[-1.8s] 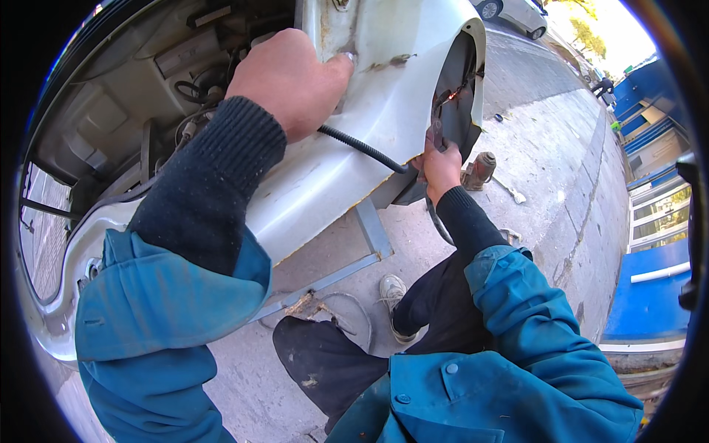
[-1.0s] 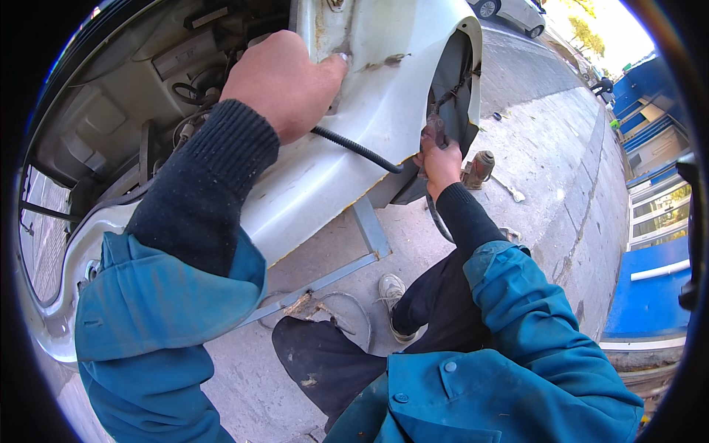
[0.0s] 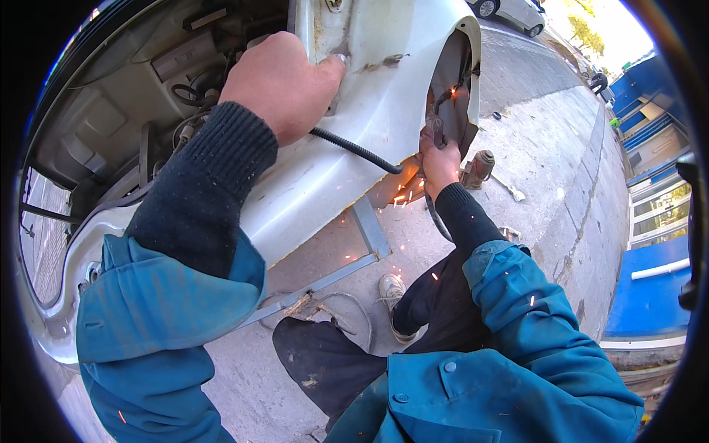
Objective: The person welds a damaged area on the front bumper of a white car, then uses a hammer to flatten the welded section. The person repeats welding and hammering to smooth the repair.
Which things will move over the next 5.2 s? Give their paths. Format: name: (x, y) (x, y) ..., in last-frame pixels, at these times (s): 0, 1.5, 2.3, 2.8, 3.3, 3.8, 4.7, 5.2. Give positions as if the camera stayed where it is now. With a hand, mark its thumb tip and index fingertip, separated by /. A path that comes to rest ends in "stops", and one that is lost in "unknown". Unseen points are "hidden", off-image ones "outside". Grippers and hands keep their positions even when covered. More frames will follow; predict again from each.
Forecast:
welding torch with hose: (436, 131) (441, 146) (449, 130) stops
left hand: (334, 62)/(296, 70) (340, 60)/(306, 67) (341, 62)/(298, 80) stops
right hand: (422, 138)/(430, 135) (419, 142)/(431, 142) (431, 136)/(446, 133) stops

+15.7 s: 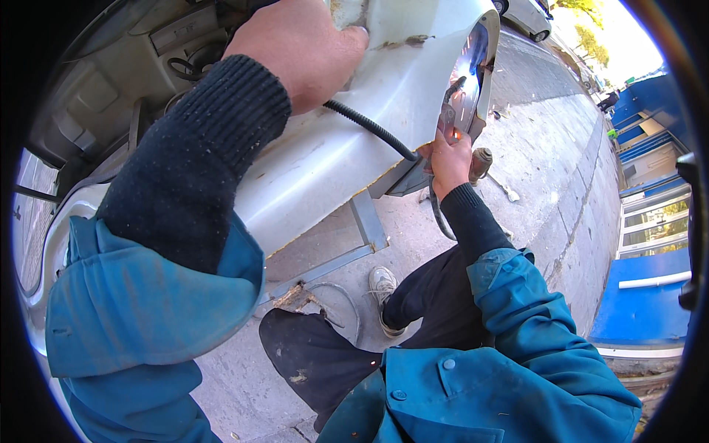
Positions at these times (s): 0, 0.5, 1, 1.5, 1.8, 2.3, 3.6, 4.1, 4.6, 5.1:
welding torch with hose: (446, 122) (446, 123) (447, 122) (449, 121) (449, 123) (456, 138) (435, 197) (455, 185) (440, 183) (435, 185)
left hand: (353, 34)/(300, 52) (358, 34)/(303, 53) (355, 33)/(299, 52) (356, 33)/(301, 52) (358, 34)/(304, 52) (356, 35)/(314, 53) (363, 29)/(323, 53) (364, 29)/(318, 50) (365, 28)/(321, 56) (371, 44)/(334, 56)
right hand: (432, 128)/(446, 129) (430, 128)/(448, 129) (430, 128)/(447, 129) (432, 127)/(451, 128) (430, 128)/(448, 127) (435, 124)/(444, 124) (407, 156)/(398, 162) (444, 139)/(436, 149) (448, 128)/(445, 121) (447, 119)/(446, 120)

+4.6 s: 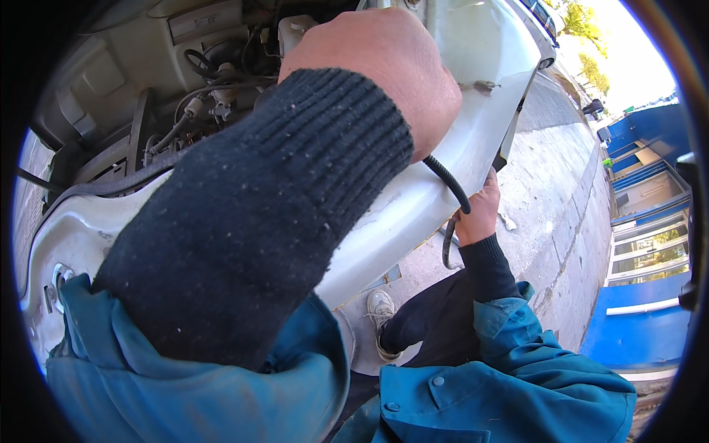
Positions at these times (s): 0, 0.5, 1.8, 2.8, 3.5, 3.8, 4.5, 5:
welding torch with hose: (456, 217) (451, 219) (450, 217) (450, 218) (446, 216) (464, 174) (514, 226) (540, 226)
left hand: (442, 64)/(385, 82) (429, 76)/(383, 79) (437, 68)/(380, 85) (431, 67)/(375, 84) (431, 74)/(371, 86) (407, 66)/(359, 63) (374, 58)/(329, 40) (311, 49)/(294, 24)
right hand: (470, 163)/(467, 155) (471, 155)/(466, 153) (471, 154)/(467, 155) (473, 153)/(467, 156) (458, 159)/(454, 159) (451, 173)/(447, 174) (508, 248)/(510, 231) (541, 228)/(523, 224)

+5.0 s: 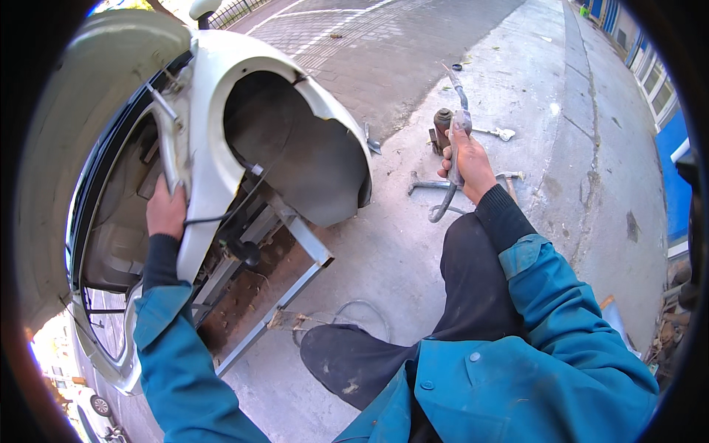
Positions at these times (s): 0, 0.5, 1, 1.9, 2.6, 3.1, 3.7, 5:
welding torch with hose: (461, 124) (444, 129) (434, 124) (400, 80) (379, 102) (376, 111) (382, 119) (387, 127)
left hand: (179, 183)/(170, 173) (153, 222)/(145, 206) (152, 232)/(143, 216) (311, 150)/(280, 150) (339, 150)/(323, 149) (335, 151)/(319, 152) (332, 149)/(313, 155) (320, 153)/(299, 164)
right hand: (457, 126)/(445, 137) (442, 124)/(433, 135) (432, 120)/(431, 133) (401, 86)/(407, 88) (387, 100)/(384, 100) (388, 103)/(382, 111) (391, 114)/(393, 119) (474, 118)/(480, 122)

